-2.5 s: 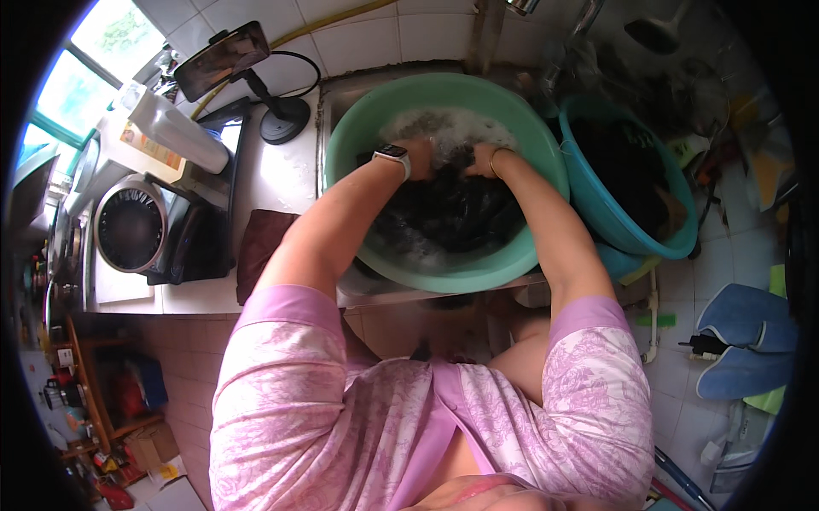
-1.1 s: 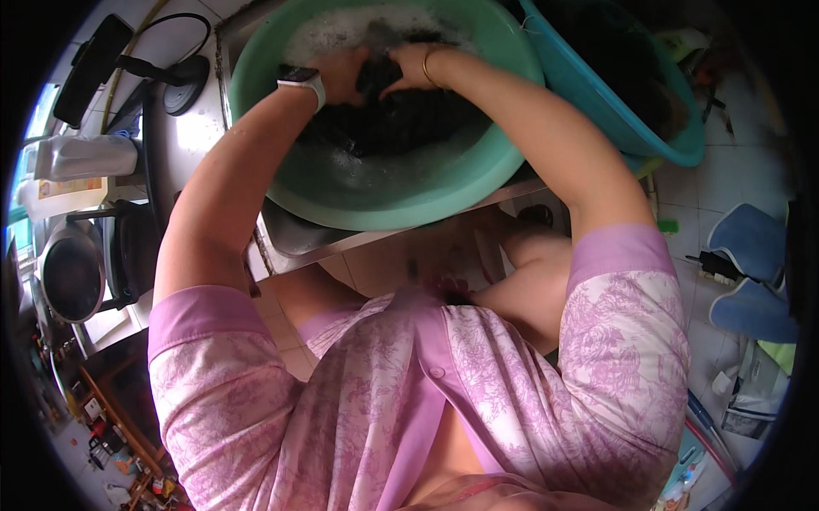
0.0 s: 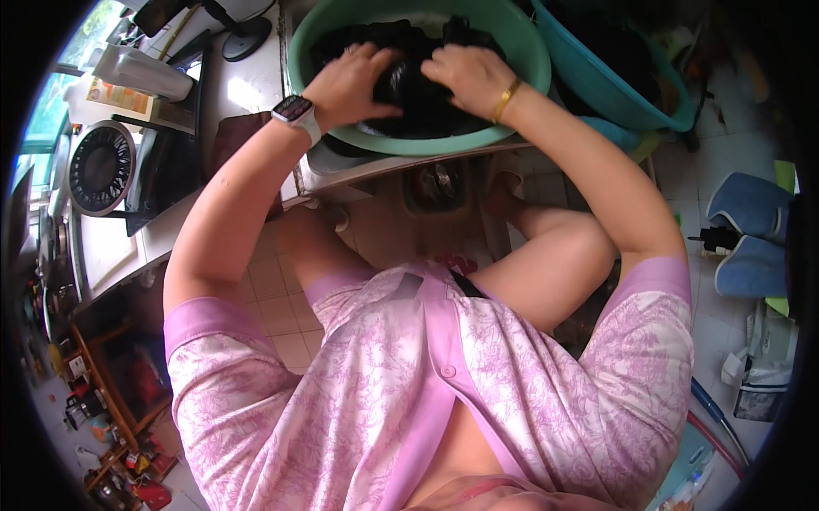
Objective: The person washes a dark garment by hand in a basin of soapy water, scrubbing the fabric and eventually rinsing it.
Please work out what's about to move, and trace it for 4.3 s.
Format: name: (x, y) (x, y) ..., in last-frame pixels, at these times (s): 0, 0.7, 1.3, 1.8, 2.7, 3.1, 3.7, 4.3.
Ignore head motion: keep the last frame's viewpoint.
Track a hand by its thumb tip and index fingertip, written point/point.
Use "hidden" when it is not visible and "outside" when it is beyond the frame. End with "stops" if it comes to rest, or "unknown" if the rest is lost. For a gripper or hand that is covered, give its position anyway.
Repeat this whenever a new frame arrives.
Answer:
wet black garment: (409, 79) (424, 102) (417, 90) (359, 84) (405, 58) (362, 83) (395, 95) (403, 99)
left hand: (390, 107)/(394, 55) (379, 86)/(399, 40) (352, 85)/(388, 54) (356, 33)/(324, 30) (322, 8)/(335, 19) (349, 19)/(347, 36) (373, 28)/(342, 34) (372, 19)/(378, 18)
right hand: (445, 93)/(433, 73) (419, 78)/(428, 47) (369, 36)/(374, 32) (400, 16)/(407, 11) (326, 12)/(325, 14) outside/(394, 1) (413, 33)/(407, 28) (360, 18)/(364, 13)

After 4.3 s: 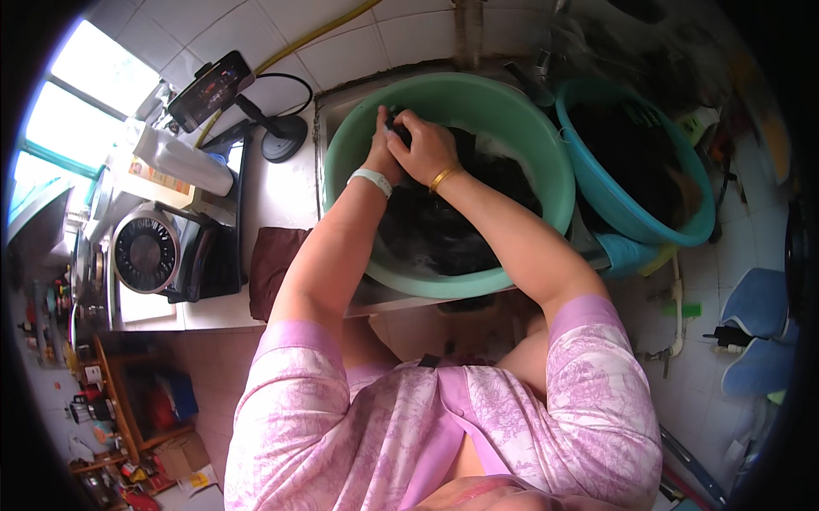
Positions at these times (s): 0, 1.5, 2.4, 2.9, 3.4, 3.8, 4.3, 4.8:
wet black garment: (435, 215) (437, 215) (443, 202) (461, 209) (457, 207) (454, 188) (449, 189) (450, 204)
left hand: (407, 125)/(414, 121) (387, 103)/(424, 106) (397, 139)/(395, 132) (431, 243)/(437, 173) (426, 212)/(436, 175) (423, 186)/(427, 152) (408, 188)/(405, 160) (424, 250)/(408, 212)
right hand: (394, 132)/(398, 124) (390, 122)/(398, 120) (440, 150)/(459, 152) (480, 234)/(486, 163) (470, 206)/(463, 162) (474, 176)/(469, 135) (489, 169)/(483, 154) (527, 227)/(507, 203)

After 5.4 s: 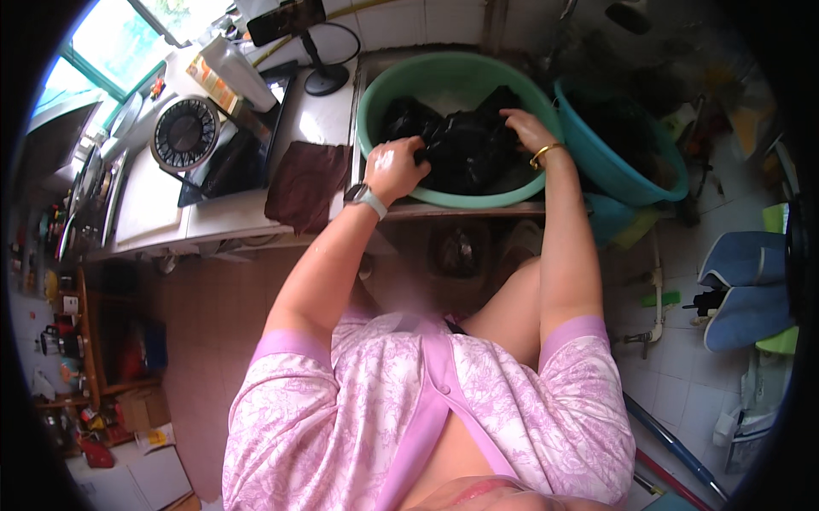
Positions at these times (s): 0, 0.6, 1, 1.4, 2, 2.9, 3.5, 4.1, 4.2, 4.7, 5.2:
wet black garment: (461, 147) (460, 144) (473, 144) (470, 146) (500, 147) (473, 118) (480, 154) (479, 155) (475, 149) (465, 149) (455, 165)
left hand: (428, 163)/(423, 148) (429, 160)/(423, 142) (431, 159)/(424, 145) (442, 150)/(426, 146) (503, 150)/(491, 123) (465, 85)/(475, 64) (496, 136)/(478, 116) (479, 115)/(467, 99) (475, 92)/(466, 93) (493, 136)/(477, 99) (484, 150)/(475, 121)
right hand: (507, 118)/(499, 110) (507, 113)/(500, 105) (500, 110)/(503, 118) (499, 131)/(516, 112) (452, 179)/(448, 174) (503, 90)/(496, 100) (506, 119)/(521, 102) (511, 135)/(507, 124) (510, 124)/(503, 114) (459, 167)/(448, 166) (496, 174)/(496, 170)

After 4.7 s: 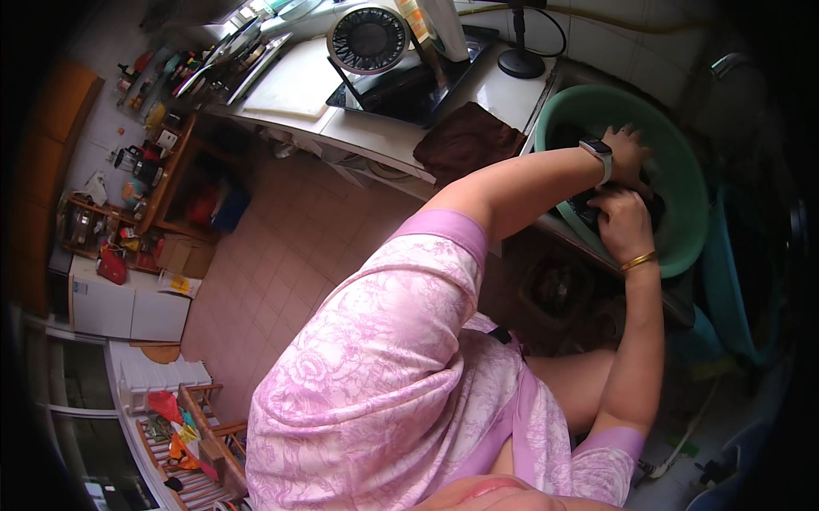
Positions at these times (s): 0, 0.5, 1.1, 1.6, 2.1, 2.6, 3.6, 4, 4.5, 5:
wet black garment: (612, 194) (595, 204) (602, 186) (627, 165) (609, 187) (620, 192) (603, 191) (601, 197) (601, 192) (594, 191)
left hand: (640, 196)/(639, 152) (624, 204)/(627, 173) (625, 161)/(619, 138) (647, 121)/(627, 98) (626, 163)/(621, 126) (630, 172)/(627, 152) (568, 184)/(568, 159) (574, 212)/(611, 168) (582, 193)/(615, 164) (607, 150)/(604, 137)
right hand: (603, 208)/(593, 202) (630, 233)/(631, 230) (612, 235)/(621, 220) (644, 201)/(643, 190) (647, 193)/(647, 173) (609, 234)/(618, 231) (631, 218)/(636, 210) (626, 225)/(624, 195) (615, 218)/(626, 192) (624, 221)/(624, 196)

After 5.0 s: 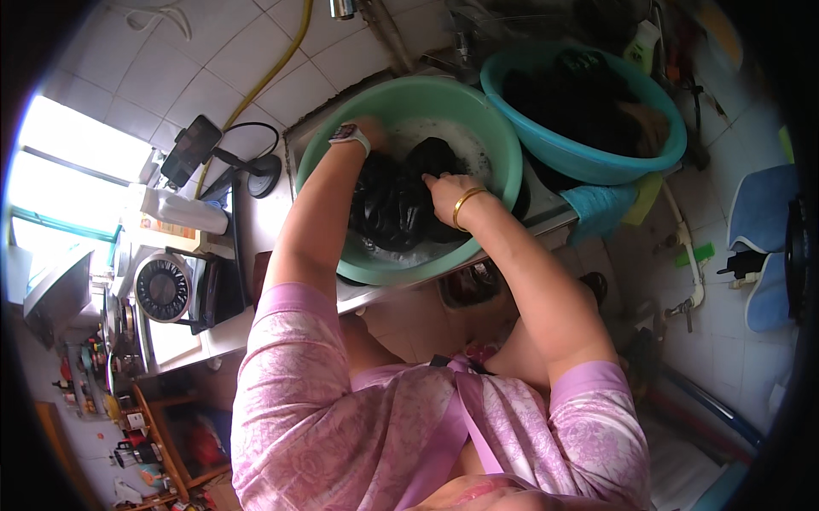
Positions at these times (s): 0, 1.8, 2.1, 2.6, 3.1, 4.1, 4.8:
wet black garment: (403, 198) (395, 182) (392, 182) (385, 184) (418, 200) (395, 196) (409, 205)
left hand: (384, 151)/(375, 142) (380, 162)/(352, 159) (368, 139)/(340, 146) (347, 144)/(321, 149) (413, 158)/(397, 138) (364, 149)/(353, 150) (392, 225)/(391, 155)
right hand: (442, 199)/(425, 177) (425, 210)/(438, 204) (384, 189)/(409, 174) (425, 137)/(438, 114) (432, 145)/(434, 124) (395, 144)/(402, 134) (425, 218)/(422, 166)

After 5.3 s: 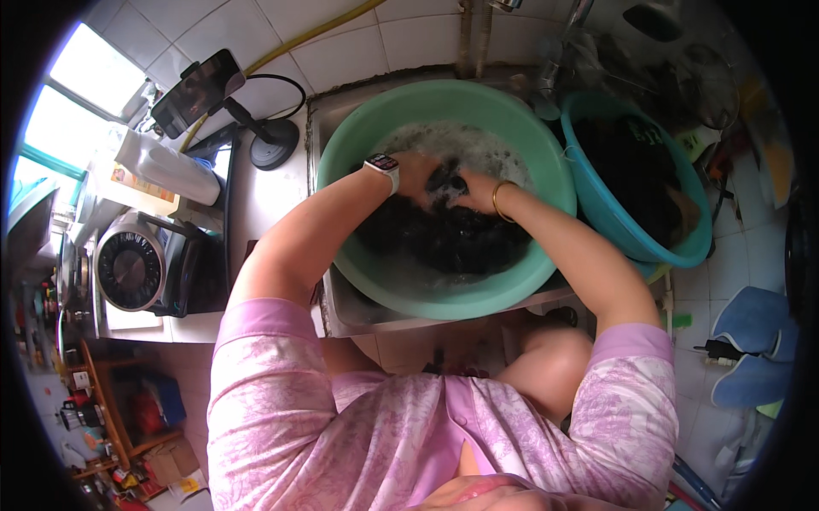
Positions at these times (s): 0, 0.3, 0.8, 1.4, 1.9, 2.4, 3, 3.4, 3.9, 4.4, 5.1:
wet black garment: (445, 224) (444, 221) (443, 188) (446, 226) (450, 210) (454, 200) (441, 215) (436, 219) (468, 209) (464, 205) (461, 222)
left hand: (424, 208)/(438, 166) (428, 203)/(431, 161) (431, 178)/(413, 125) (427, 227)/(415, 164) (436, 188)/(430, 163) (435, 181)/(428, 148) (384, 241)/(373, 208) (386, 187)/(369, 162) (435, 188)/(408, 196) (333, 117)/(343, 118) (448, 177)/(452, 141)
right hand: (455, 205)/(457, 179) (456, 197)/(456, 171) (475, 175)/(463, 141) (459, 200)/(470, 171) (478, 172)/(474, 166) (470, 170)/(477, 134) (497, 178)/(495, 159) (493, 189)/(498, 172) (544, 166)/(546, 155) (556, 152)/(552, 141) (494, 196)/(504, 164)

